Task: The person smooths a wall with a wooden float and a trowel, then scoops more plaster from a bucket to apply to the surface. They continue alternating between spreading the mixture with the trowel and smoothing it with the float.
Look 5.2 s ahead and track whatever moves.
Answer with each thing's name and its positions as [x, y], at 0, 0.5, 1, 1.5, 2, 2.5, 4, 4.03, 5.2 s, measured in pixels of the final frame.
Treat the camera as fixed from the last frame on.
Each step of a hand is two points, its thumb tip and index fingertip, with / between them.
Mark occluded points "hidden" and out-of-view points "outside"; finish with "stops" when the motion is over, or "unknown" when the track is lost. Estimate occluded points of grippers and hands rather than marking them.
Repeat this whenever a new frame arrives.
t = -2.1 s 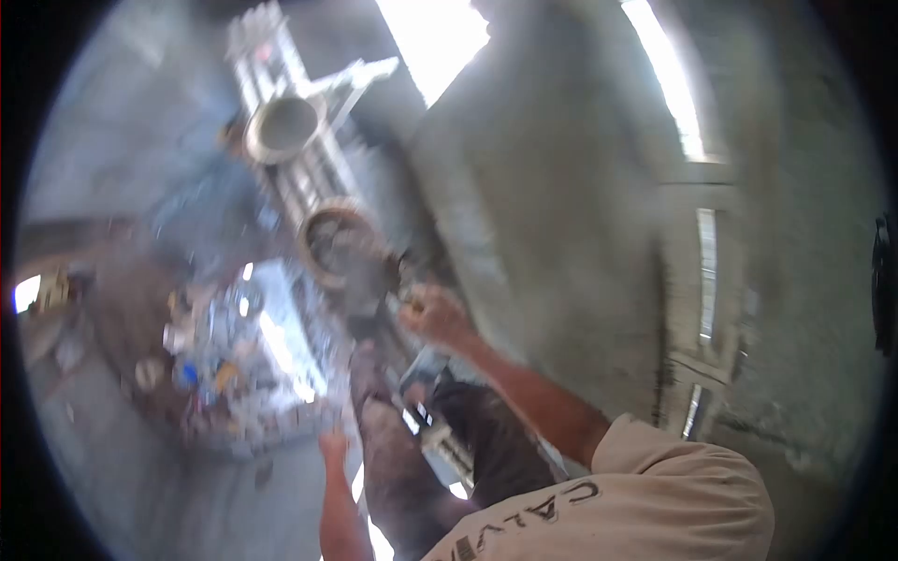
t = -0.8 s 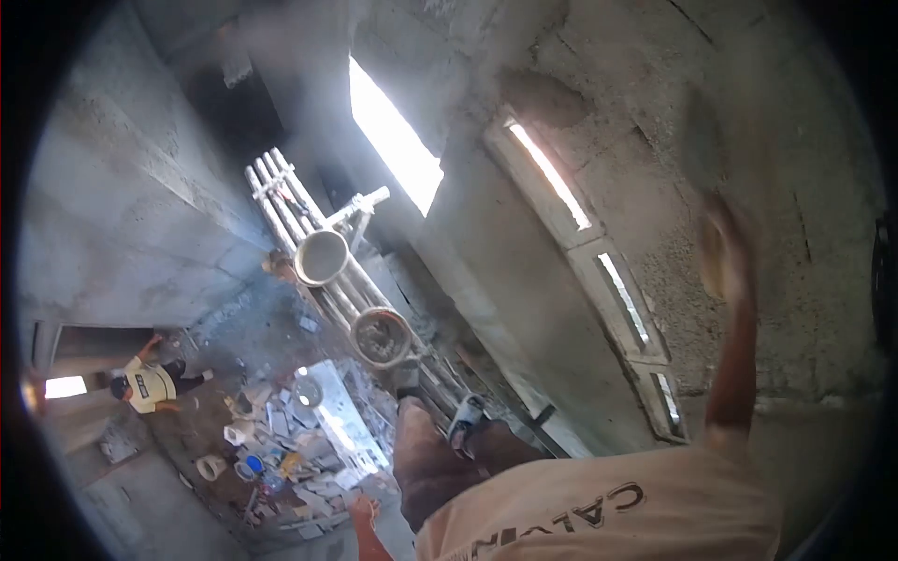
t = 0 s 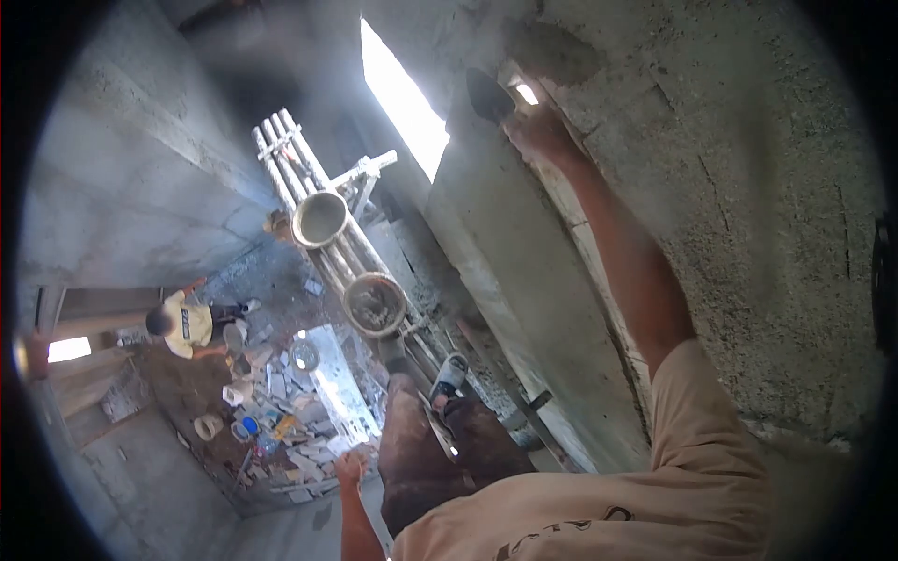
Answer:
metal trowel with wooden handle: [492, 101] [514, 33] [602, 20] [548, 427] [506, 376] [409, 321] [385, 273] [386, 272] [374, 298]
left hand: [355, 448]/[359, 452] [335, 438]/[339, 438] [305, 394]/[309, 394] [350, 461]/[358, 466] [375, 446]/[371, 450] [417, 427]/[398, 428] [399, 418]/[395, 422] [396, 417]/[392, 420] [393, 412]/[383, 420]
right hand: [508, 125]/[519, 120] [523, 59]/[551, 50] [583, 58]/[588, 85] [546, 427]/[564, 420] [518, 394]/[519, 398] [427, 328]/[428, 325] [406, 296]/[419, 290] [409, 293]/[423, 285] [388, 305]/[390, 303]

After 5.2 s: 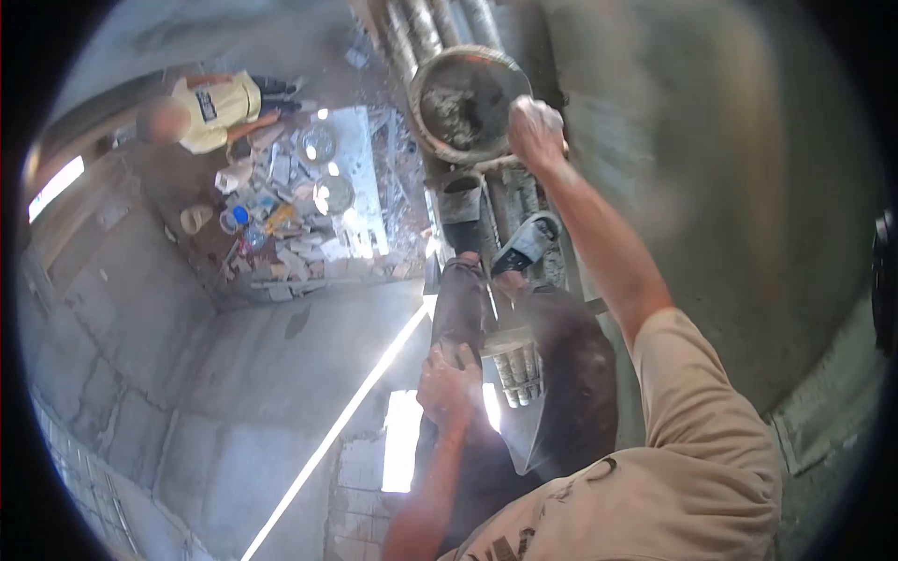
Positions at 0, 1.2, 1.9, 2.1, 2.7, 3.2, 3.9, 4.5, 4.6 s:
metal trowel with wooden handle: [491, 98] hidden [494, 103] [478, 108] hidden hidden [580, 249] [491, 118] [508, 110]
left hand: [464, 349]/[437, 350] [440, 353]/[434, 344] [464, 360]/[433, 359] [464, 354]/[435, 355] [472, 358]/[456, 345] [384, 404]/[388, 402] [484, 369]/[467, 356] [470, 346]/[443, 353] [479, 356]/[453, 361]

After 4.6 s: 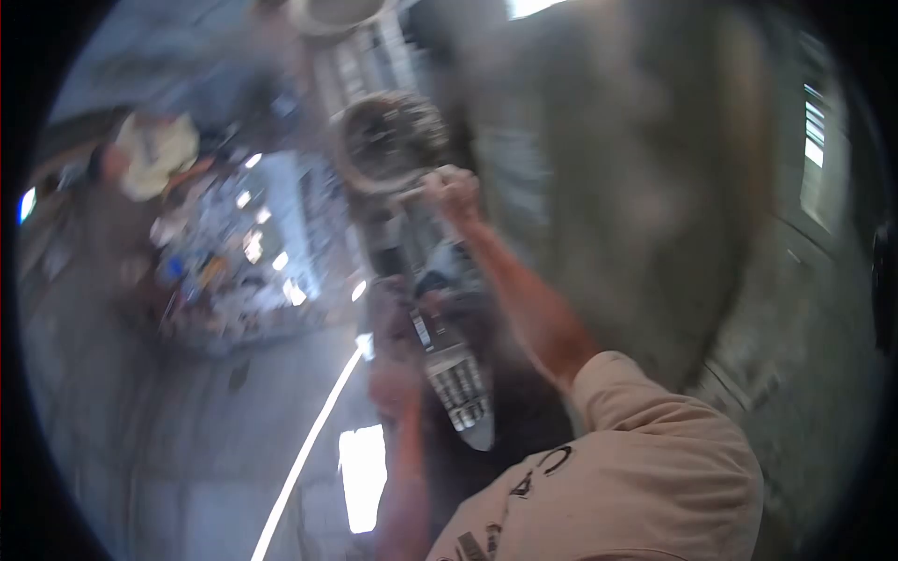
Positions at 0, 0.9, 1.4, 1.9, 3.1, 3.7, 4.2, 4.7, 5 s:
metal trowel with wooden handle: [410, 143] [797, 477] [452, 187] [390, 159] [775, 476] [697, 437] [801, 418] [573, 461] [551, 464]
left hand: [406, 350]/[385, 360] [330, 389]/[331, 389] [408, 360]/[383, 354] [393, 338]/[377, 343] outside outside outside [867, 294]/[859, 259] [867, 294]/[866, 265]
right hand: [424, 183]/[434, 188] [773, 507]/[772, 495] [473, 211]/[477, 204] [409, 184]/[412, 185] [750, 503]/[749, 494] [689, 463]/[681, 460] [781, 445]/[770, 446] [568, 473]/[561, 478] [544, 479]/[541, 482]

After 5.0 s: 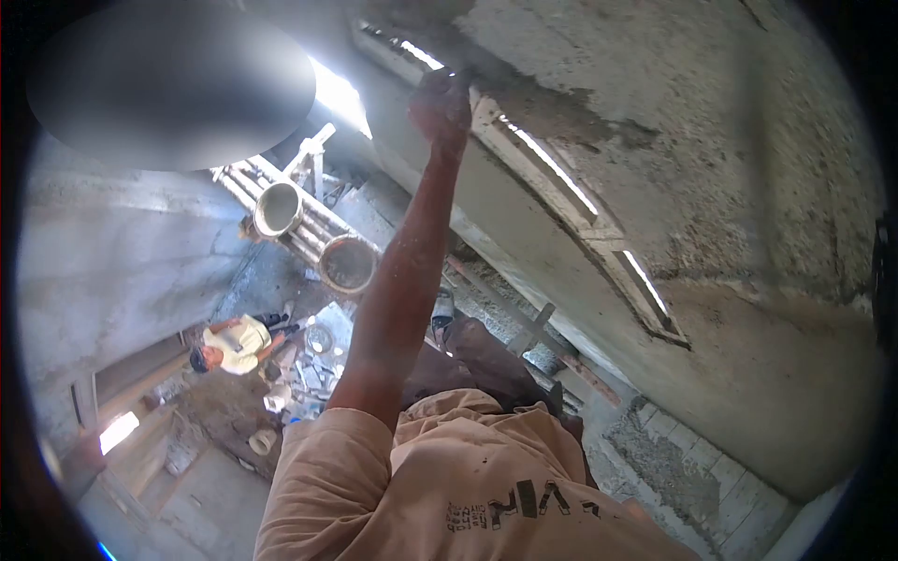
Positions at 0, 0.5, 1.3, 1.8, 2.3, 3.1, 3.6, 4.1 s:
metal trowel with wooden handle: [557, 401] [549, 342] [511, 320] [373, 276] [344, 274] [437, 297] [766, 222] [511, 314]
left hand: [465, 77]/[448, 73] [266, 287]/[263, 279] [374, 411]/[378, 418] [372, 364]/[371, 371] [370, 353]/[367, 364] [346, 329]/[340, 327] [358, 370]/[363, 378] [359, 413]/[367, 414]
right hand: [555, 416]/[562, 422] [558, 353]/[562, 366] [524, 326]/[530, 332] [386, 281]/[391, 276] [354, 277]/[360, 273] [489, 315]/[494, 295] [763, 308]/[752, 278] [530, 335]/[542, 331]

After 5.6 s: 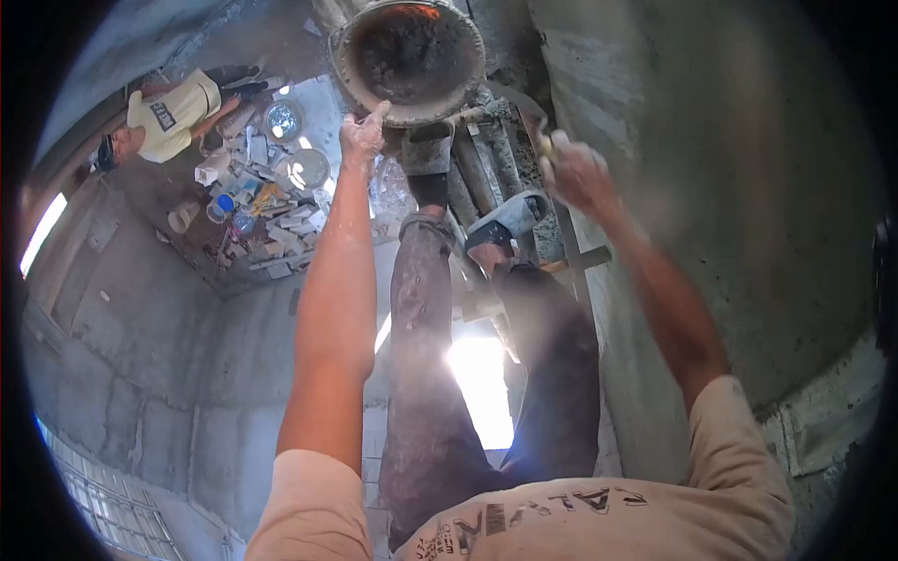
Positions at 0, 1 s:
metal trowel with wooden handle: [525, 109] [668, 433]
orange plaster-coated bucket: [407, 59] [701, 485]
left hand: [379, 105]/[369, 114] [619, 511]/[600, 495]
right hand: [545, 158]/[556, 145] [661, 456]/[666, 446]

